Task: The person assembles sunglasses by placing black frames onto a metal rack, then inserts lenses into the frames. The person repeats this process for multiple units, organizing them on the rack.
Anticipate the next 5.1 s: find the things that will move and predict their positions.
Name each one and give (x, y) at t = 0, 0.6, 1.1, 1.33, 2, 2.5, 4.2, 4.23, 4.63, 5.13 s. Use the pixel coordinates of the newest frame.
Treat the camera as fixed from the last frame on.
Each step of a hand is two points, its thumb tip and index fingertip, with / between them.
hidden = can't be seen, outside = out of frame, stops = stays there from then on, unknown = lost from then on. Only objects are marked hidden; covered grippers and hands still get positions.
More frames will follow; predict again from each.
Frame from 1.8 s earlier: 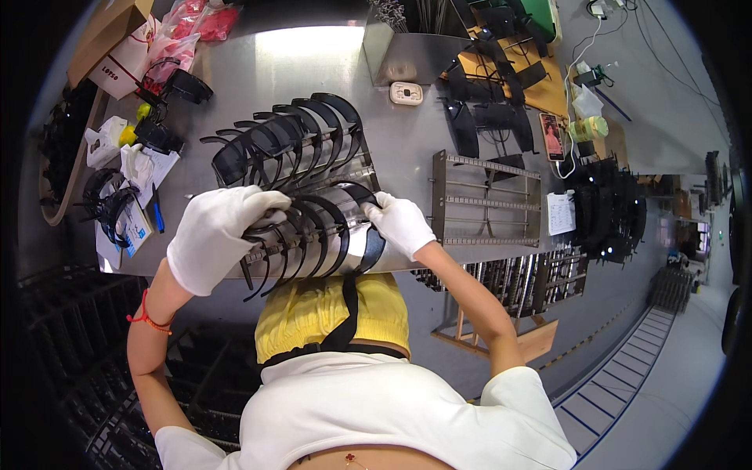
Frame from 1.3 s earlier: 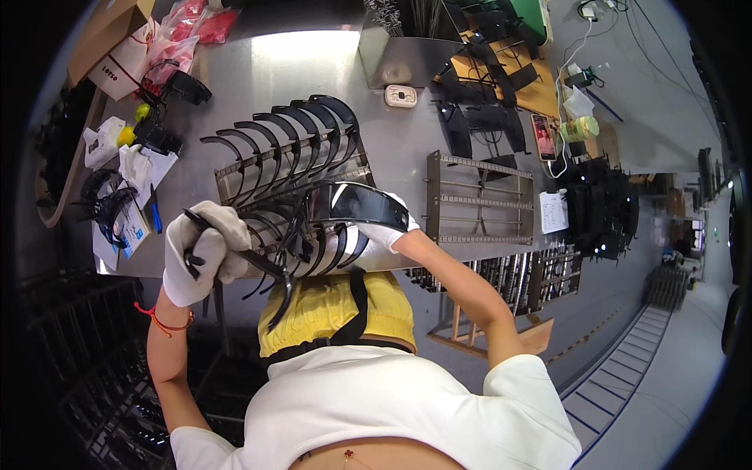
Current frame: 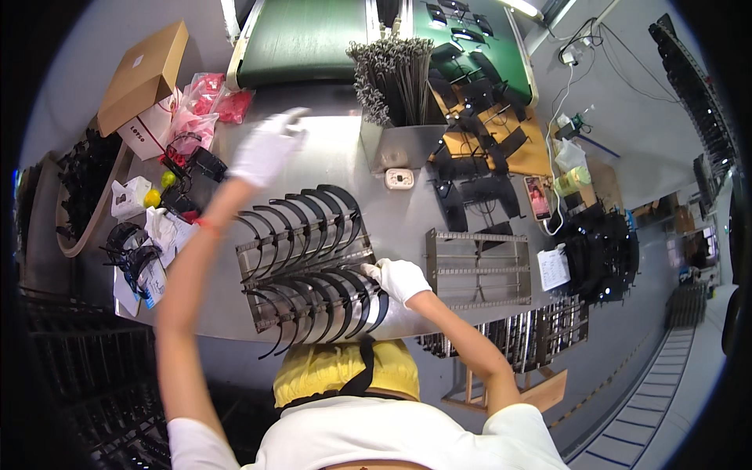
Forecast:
thin hooked metal rod: hidden (257, 134) (197, 318) (199, 328) (257, 315) (269, 310) hidden hidden hidden hidden
left hand: (304, 133)/(301, 114) (129, 153)/(149, 148) (173, 316)/(184, 316) (174, 326)/(186, 324) (221, 318)/(233, 315) (230, 318)/(240, 319) (227, 321)/(238, 322) (231, 320)/(240, 321) (241, 321)/(245, 320) (248, 333)/(238, 323)
right hand: (369, 266)/(384, 273) (341, 299)/(321, 287) (298, 310)/(276, 296) (301, 307)/(278, 291) (304, 303)/(279, 287) (299, 306)/(275, 290) (318, 298)/(293, 284) (318, 297)/(294, 283) (317, 304)/(291, 288) (324, 305)/(297, 287)

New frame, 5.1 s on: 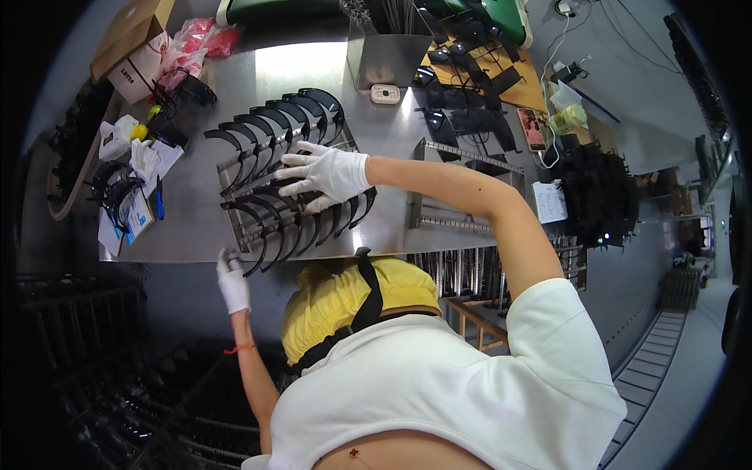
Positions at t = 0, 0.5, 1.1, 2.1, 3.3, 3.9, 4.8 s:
metal rack filled with dark lenses: (291, 182) (299, 181) (255, 196) (187, 416) hidden hidden hidden
slotted steel rack: (466, 188) (466, 188) (466, 188) (466, 188) (466, 188) (469, 196) (481, 191)
slotted steel rack: hidden hidden hidden (185, 463) (137, 377) (260, 189) (278, 171)
left hand: (233, 255)/(224, 246) (249, 245)/(243, 254) (251, 237)/(268, 235) (179, 455)/(183, 456) (125, 362)/(129, 357) (250, 187)/(249, 186) (465, 167)/(454, 152)
right hand: (310, 208)/(283, 190) (369, 180)/(372, 170) (338, 248)/(356, 245) (290, 305)/(290, 299) (289, 316)/(295, 306) (493, 212)/(497, 207) (507, 60)/(516, 41)

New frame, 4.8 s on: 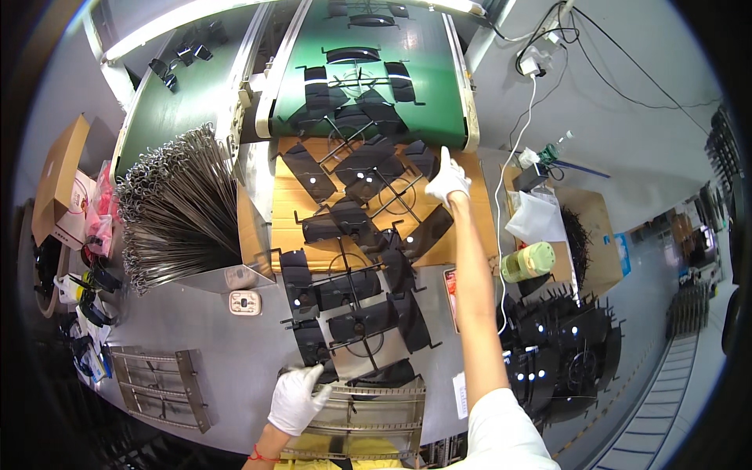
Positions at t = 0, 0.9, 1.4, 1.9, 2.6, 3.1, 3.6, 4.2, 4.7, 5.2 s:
black cross sprue with lenses: (394, 197) (420, 193) (188, 410) (159, 418) (146, 449) outside (132, 408) (160, 443) hidden hidden
curved dark lens: (425, 159) (473, 179) (349, 405) (304, 395) (280, 441) (280, 441) (280, 441) (280, 441) (280, 441) hidden
curved dark lens: hidden hidden (173, 337) (166, 391) (325, 401) (308, 421) (289, 443) (289, 443) (289, 443) hidden
curved dark lens: hidden hidden (111, 394) (107, 414) (124, 437) (233, 444) (317, 396) (298, 437) (298, 437) hidden
curved dark lens: hidden hidden outside outside hidden (157, 459) hidden outside (313, 405) hidden
left hand: (333, 393)/(322, 373) (333, 371)/(333, 356) (226, 429)/(223, 377) (144, 441)/(146, 397) (133, 455)/(154, 442) (204, 462)/outside (110, 428)/(120, 405) (172, 466)/(127, 431) (92, 372)/(87, 355) outside/(376, 438)
right hand: (433, 181)/(448, 145) (468, 197)/(469, 176) (340, 425)/(346, 394) (310, 427)/(312, 423) (318, 426)/(318, 400) (269, 459)/(243, 427) (322, 424)/(323, 420) (295, 424)/(317, 392) (320, 432)/(318, 420) (329, 399)/(338, 377)

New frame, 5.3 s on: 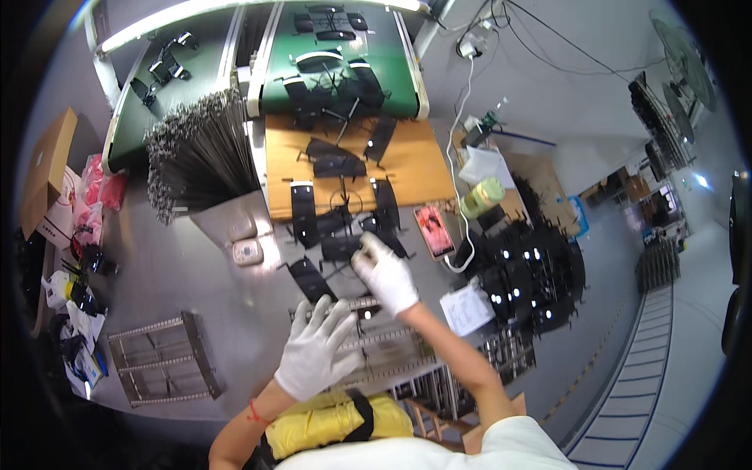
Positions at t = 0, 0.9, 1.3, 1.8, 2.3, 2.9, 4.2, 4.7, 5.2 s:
black cross sprue with lenses: (344, 117) (382, 59) (295, 291) (228, 363) (225, 391) (316, 440) (286, 398) hidden hidden
curved dark lens: hidden (430, 66) (364, 288) (331, 346) (330, 351) hidden hidden hidden hidden
curved dark lens: hidden hidden (288, 205) (252, 298) (349, 328) hidden hidden hidden hidden
curved dark lens: hidden hidden (184, 255) (156, 318) (197, 336) (297, 358) hidden hidden hidden
curved dark lens: hidden hidden (239, 381) (201, 422) (154, 425) (207, 410) (317, 359) (355, 333) hidden
left hand: (363, 360)/(357, 321) (263, 259)/(247, 232) (301, 286)/(281, 230) (201, 352)/(216, 307) (199, 365)/(246, 352) (237, 387)/(280, 374) (276, 361)/(260, 348) (185, 304)/(152, 248) (374, 368)/(372, 333)
right hand: (358, 258)/(367, 238) (409, 90)/(432, 74) (359, 311)/(357, 275) (328, 352)/(338, 320) (349, 353)/(344, 332) (334, 354)/(311, 333) (318, 379)/(306, 334) (356, 371)/(360, 367) (386, 231)/(395, 215)

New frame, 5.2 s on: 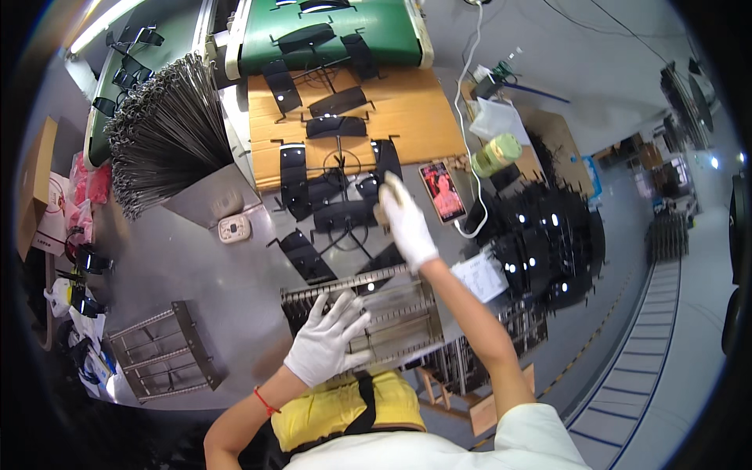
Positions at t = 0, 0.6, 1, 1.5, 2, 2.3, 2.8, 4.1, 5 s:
black cross sprue with lenses: (320, 76) (328, 71) (342, 96) (220, 328) (220, 359) (277, 363) (202, 380) (247, 365) hidden
curved dark lens: (360, 55) (363, 42) (408, 91) (368, 327) (360, 336) hidden hidden hidden hidden
curved dark lens: hidden hidden hidden (254, 252) (250, 295) (325, 304) (357, 302) hidden hidden
curved dark lens: hidden hidden hidden (127, 320) (143, 348) (213, 303) (202, 336) hidden hidden
curved dark lens: hidden hidden hidden (226, 442) (217, 454) (208, 426) (152, 439) (313, 332) hidden
left hand: (372, 355)/(368, 316) (245, 320)/(220, 290) (268, 241)/(235, 195) (196, 363)/(202, 276) (201, 377)/(208, 312) (242, 356)/(287, 317) (174, 380)/(222, 354) (251, 352)/(206, 326) (389, 320)/(386, 286)
right hand: (379, 196)/(391, 176) (363, 62)/(384, 35) (387, 117)/(406, 89) (361, 334)/(360, 305) (356, 333)/(359, 298) (334, 329)/(346, 271) (363, 334)/(359, 316) (338, 345)/(334, 297) (387, 224)/(401, 203)

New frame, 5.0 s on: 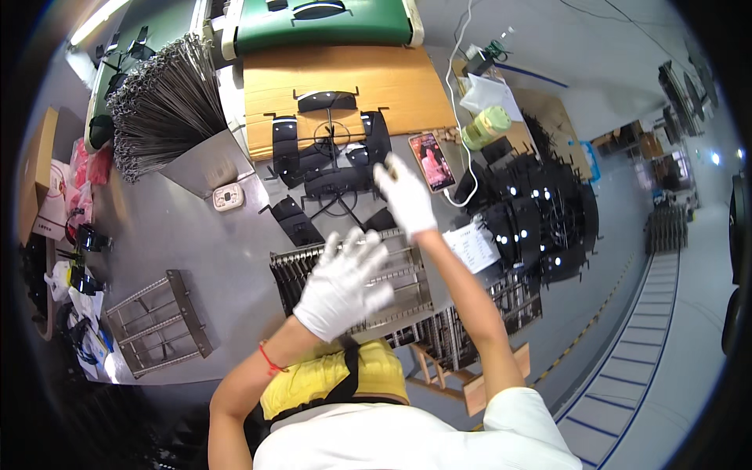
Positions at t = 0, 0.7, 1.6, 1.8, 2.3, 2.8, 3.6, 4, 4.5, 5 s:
black cross sprue with lenses: (331, 137) (312, 125) (233, 272) (250, 271) (200, 302) (301, 306) (221, 307) (187, 278) hidden hidden
curved dark lens: (376, 137) (375, 114) (368, 273) (366, 290) hidden hidden hidden hidden hidden hidden
curved dark lens: hidden hidden (275, 224) (299, 233) (388, 263) hidden hidden hidden hidden hidden
curved dark lens: hidden hidden (159, 253) (181, 234) (194, 258) (264, 263) (375, 268) hidden hidden hidden
curved dark lens: hidden hidden (206, 375) (203, 363) (154, 389) (190, 340) (156, 372) (328, 334) (390, 269) (379, 285)
left hand: (372, 278)/(369, 243) (276, 187)/(255, 144) (201, 280)/(227, 234) (221, 275)/(254, 237) (173, 306)/(229, 273) (268, 293)/(321, 314) (218, 310)/(221, 317) (215, 279)/(159, 277) (170, 187)/(162, 162) (339, 212)/(339, 176)
right hand: (374, 189)/(389, 170) (363, 144)/(372, 108) (366, 286)/(370, 257) (356, 284)/(374, 245) (392, 282)/(388, 253) (365, 291)/(377, 246) (383, 294)/(383, 287) (359, 286)/(382, 234) (392, 303)/(387, 292) (384, 233)/(401, 205)

